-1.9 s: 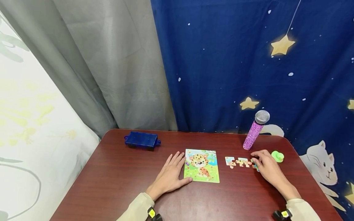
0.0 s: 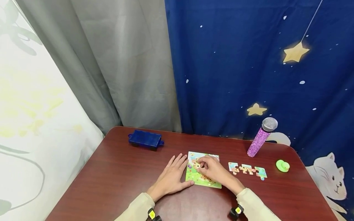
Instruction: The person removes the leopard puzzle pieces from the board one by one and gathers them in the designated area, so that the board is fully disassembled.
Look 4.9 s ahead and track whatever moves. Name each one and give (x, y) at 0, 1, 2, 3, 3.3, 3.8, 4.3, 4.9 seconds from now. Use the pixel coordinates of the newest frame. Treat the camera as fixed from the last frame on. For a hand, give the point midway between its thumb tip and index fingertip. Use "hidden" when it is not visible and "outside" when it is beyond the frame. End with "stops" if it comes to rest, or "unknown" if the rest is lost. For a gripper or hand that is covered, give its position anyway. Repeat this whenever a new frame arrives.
green and purple edge puzzle piece: (192, 168) (193, 167) (196, 165) (223, 172) (229, 175) (235, 179) stops
right hand: (194, 167) (194, 167) (197, 163) (223, 169) (230, 173) (236, 175) stops

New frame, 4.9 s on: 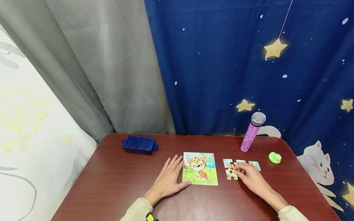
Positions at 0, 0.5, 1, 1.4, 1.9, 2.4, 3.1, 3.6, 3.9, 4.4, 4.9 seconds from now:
right hand: (232, 172) (231, 171) (224, 169) (216, 171) (207, 170) (200, 169) (199, 168) (199, 168) (198, 168) (199, 166) (200, 165)

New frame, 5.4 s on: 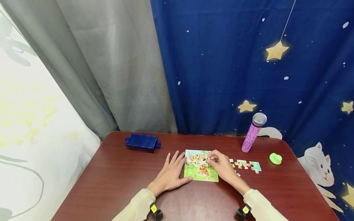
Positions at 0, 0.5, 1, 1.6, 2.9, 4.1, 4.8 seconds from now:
leopard face center puzzle piece: (203, 160) (223, 162) (241, 165) (248, 171) (247, 176) stops
right hand: (204, 160) (223, 160) (242, 163) (249, 168) (246, 172) (245, 173) (238, 168)

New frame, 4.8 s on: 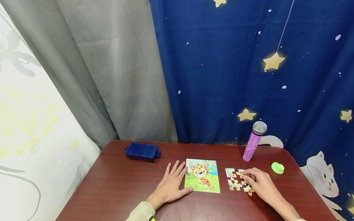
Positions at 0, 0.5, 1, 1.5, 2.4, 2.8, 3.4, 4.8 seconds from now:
blue and green edge puzzle piece: (213, 176) (213, 176) (213, 176) (213, 175) (212, 174) (213, 175) (212, 174) (234, 171)
right hand: (240, 177) (217, 176) (207, 176) (207, 176) (209, 175) (209, 177) (208, 177) (233, 170)

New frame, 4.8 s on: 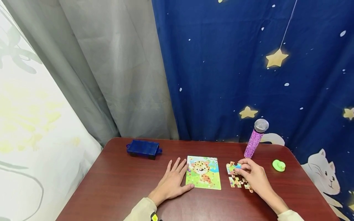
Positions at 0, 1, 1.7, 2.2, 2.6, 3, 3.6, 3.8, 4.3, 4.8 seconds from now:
blue and green edge puzzle piece: (235, 168) (265, 184) stops
right hand: (234, 167) (267, 182) (266, 183) (264, 181) (246, 175) (225, 173) (203, 176) (199, 178) (193, 181) (193, 180)

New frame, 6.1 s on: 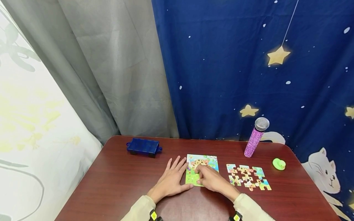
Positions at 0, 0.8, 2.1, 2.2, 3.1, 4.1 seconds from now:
green corner puzzle piece: (192, 178) (193, 176) (224, 182) (228, 184) (238, 193) (238, 194)
right hand: (193, 179) (194, 177) (225, 181) (228, 183) (238, 191) (237, 192)

